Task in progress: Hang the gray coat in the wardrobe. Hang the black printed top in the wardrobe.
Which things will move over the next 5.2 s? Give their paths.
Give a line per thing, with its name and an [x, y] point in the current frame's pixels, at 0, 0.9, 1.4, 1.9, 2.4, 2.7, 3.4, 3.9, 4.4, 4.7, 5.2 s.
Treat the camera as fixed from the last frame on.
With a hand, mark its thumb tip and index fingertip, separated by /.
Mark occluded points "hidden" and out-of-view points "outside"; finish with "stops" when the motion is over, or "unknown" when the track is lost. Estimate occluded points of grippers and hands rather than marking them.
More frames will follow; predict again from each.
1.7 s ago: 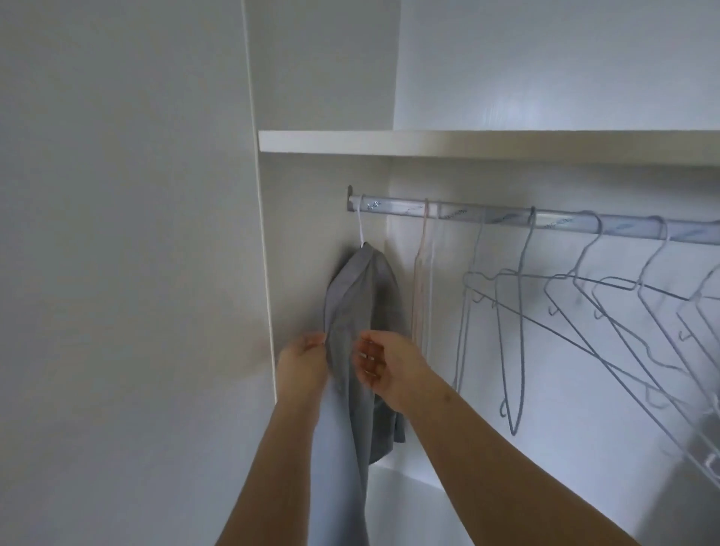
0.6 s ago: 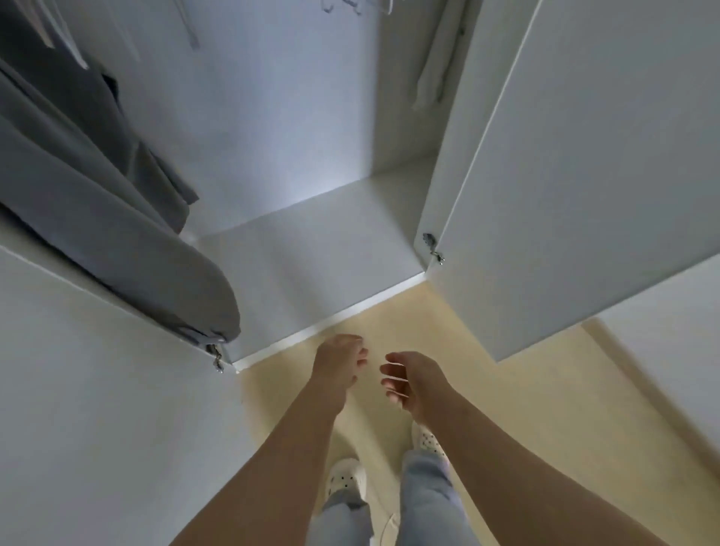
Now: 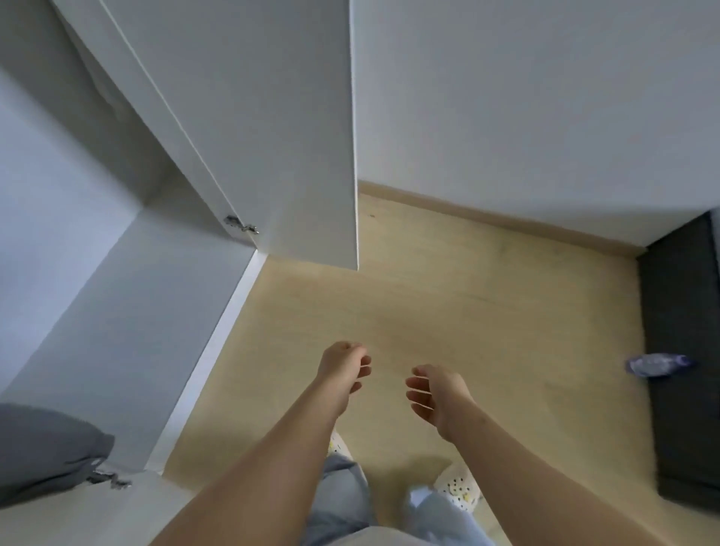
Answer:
left hand: [361, 344]/[368, 347] outside outside outside outside outside outside outside outside outside outside
right hand: [416, 371]/[410, 373] outside outside outside outside outside outside outside outside outside outside

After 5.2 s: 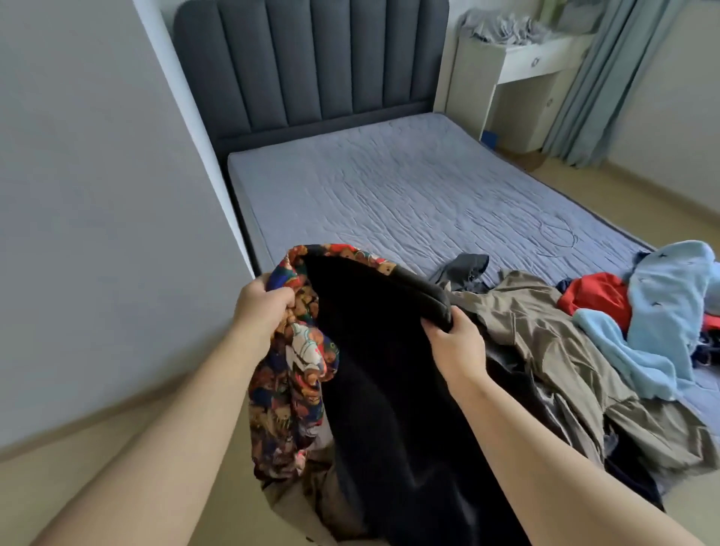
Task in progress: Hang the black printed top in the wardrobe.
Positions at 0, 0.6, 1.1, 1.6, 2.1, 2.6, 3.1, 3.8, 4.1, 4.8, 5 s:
black top with teddy bear print: [377, 383] [360, 422] [407, 476] [431, 530] outside outside outside hidden hidden hidden hidden
left hand: [287, 300]/[294, 288] [320, 358]/[302, 302] [368, 348]/[373, 348] [275, 444]/[284, 420] outside outside unknown
right hand: [425, 313]/[425, 315] [338, 340]/[340, 336] [401, 409]/[400, 393] [410, 441]/[423, 470] [158, 527]/[125, 532] outside unknown

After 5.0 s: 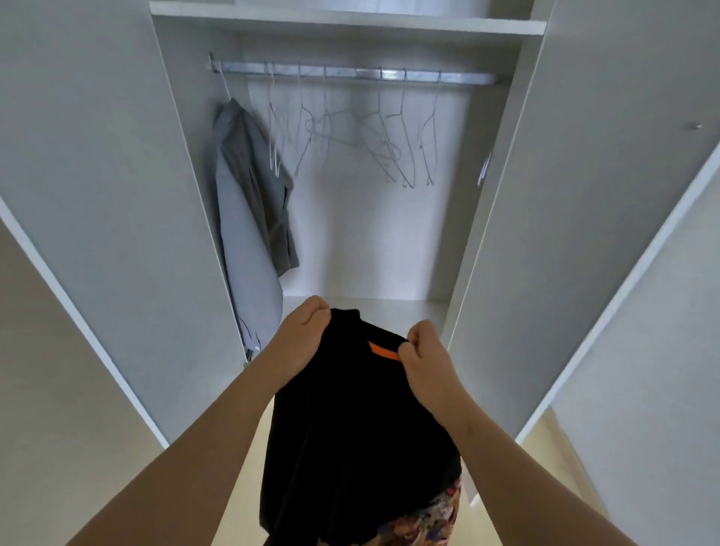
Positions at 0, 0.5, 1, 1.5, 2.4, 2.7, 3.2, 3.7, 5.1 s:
black top with teddy bear print: [360, 433] [287, 322] [283, 244] [275, 199] [239, 172] [239, 176] [243, 182] [274, 218] [279, 255]
pink clothes hanger: [271, 129] [271, 129] [271, 129] [271, 129] [262, 109] [255, 102] [248, 110] [254, 166] [336, 219]
left hand: [325, 304]/[332, 322] [236, 255]/[237, 259] [245, 183]/[248, 190] [225, 142]/[230, 140] [204, 124]/[211, 128] [208, 126]/[214, 132] [218, 133]/[229, 137] [255, 170]/[258, 167] [268, 188]/[270, 196]
right hand: [405, 339]/[405, 345] [310, 247]/[307, 252] [287, 194]/[289, 196] [280, 146]/[276, 144] [274, 136]/[273, 126] [270, 128]/[269, 121] [265, 148]/[260, 140] [306, 214]/[300, 205] [351, 211]/[344, 220]

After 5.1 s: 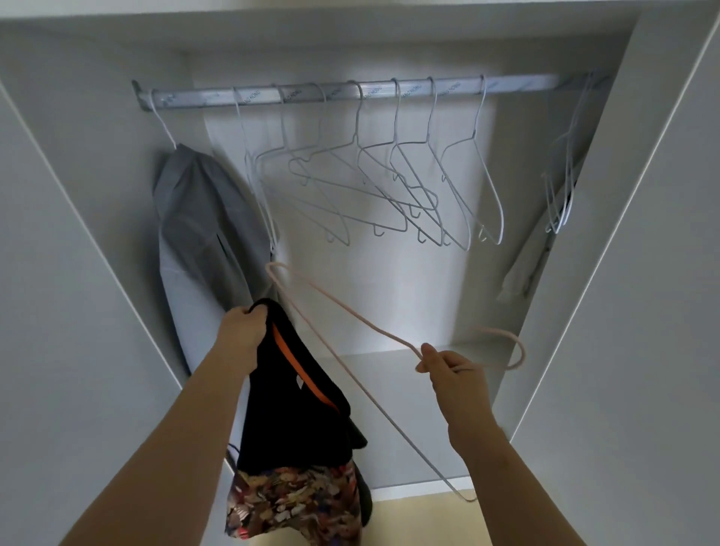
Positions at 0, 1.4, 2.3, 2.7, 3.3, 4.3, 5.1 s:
black top with teddy bear print: [298, 428] [360, 441] [321, 416] [308, 420] [294, 422] [294, 442] [307, 421]
pink clothes hanger: [399, 366] [438, 387] [378, 290] [335, 301] [300, 305] [288, 335] [320, 310]
left hand: [265, 304]/[268, 317] [398, 355]/[398, 344] [327, 278]/[332, 274] [277, 298]/[284, 287] [247, 321]/[253, 318] [258, 365]/[246, 377] [284, 318]/[303, 312]
right hand: [421, 343]/[415, 369] [435, 358]/[440, 383] [381, 410]/[383, 423] [430, 392]/[427, 390] [452, 372]/[452, 373] [452, 400]/[451, 398] [464, 373]/[461, 364]

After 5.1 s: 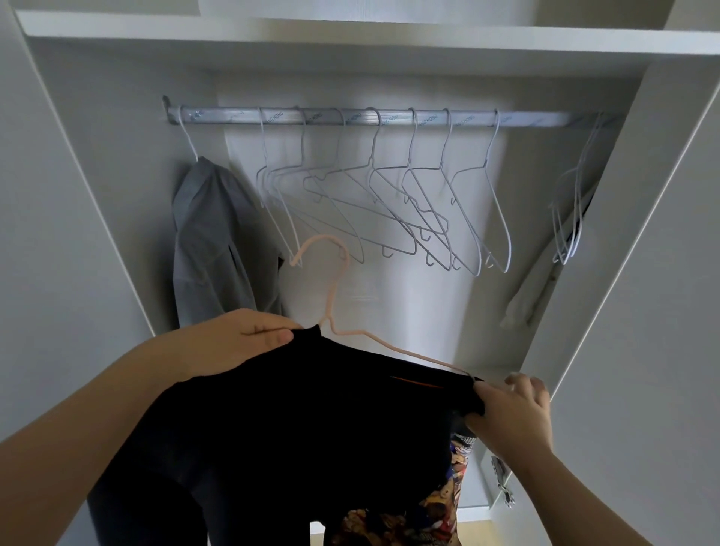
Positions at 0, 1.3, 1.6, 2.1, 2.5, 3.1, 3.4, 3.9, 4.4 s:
black top with teddy bear print: [309, 439] [353, 438] [372, 445] [357, 453] [334, 434] [321, 462] [332, 463] [328, 456] [347, 460]
pink clothes hanger: [330, 326] [416, 344] [461, 335] [387, 331] [346, 301] [300, 334] [314, 330] [301, 332] [358, 344]
left hand: [294, 333]/[314, 328] [376, 349]/[382, 344] [309, 323]/[290, 342] [352, 319]/[326, 340] [304, 289]/[274, 315] [317, 292]/[290, 334] [324, 282]/[302, 329] [306, 288]/[291, 327] [370, 316]/[358, 337]
right hand: [467, 398]/[464, 388] [419, 351]/[439, 363] [465, 349]/[479, 367] [418, 360]/[434, 357] [482, 356]/[468, 342] [491, 340]/[497, 380] [497, 350]/[485, 381] [485, 343]/[486, 379] [396, 366]/[398, 385]

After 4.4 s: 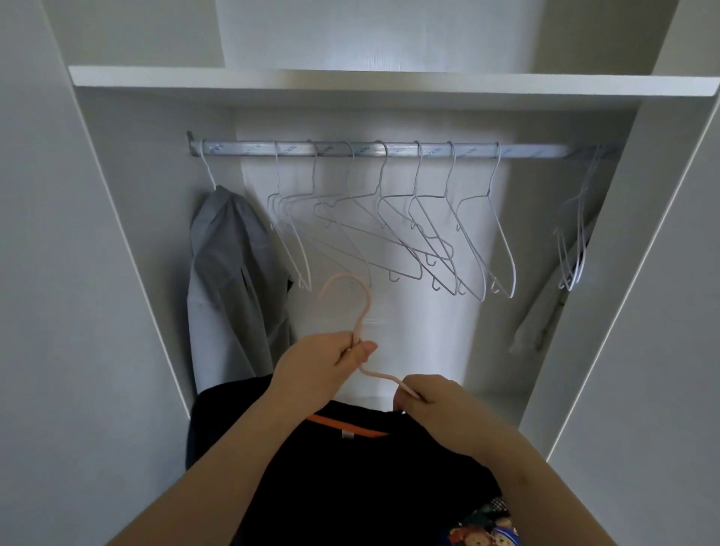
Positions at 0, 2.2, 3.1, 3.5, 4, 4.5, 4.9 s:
black top with teddy bear print: [349, 484] [266, 271] [252, 286] [248, 306] [262, 333] stops
pink clothes hanger: [360, 366] [277, 185] [250, 190] [247, 186] [247, 186] hidden hidden
gray coat: [236, 293] [210, 232] [207, 235] [198, 241] [198, 241] [198, 241] hidden
left hand: [372, 339]/[361, 360] [207, 239]/[217, 234] [210, 246]/[216, 235] [220, 253]/[224, 246] [341, 405]/[347, 399] outside outside
right hand: [398, 389]/[400, 408] [272, 202]/[270, 208] [250, 204]/[249, 214] [264, 246]/[261, 258] [372, 409]/[367, 423] outside outside

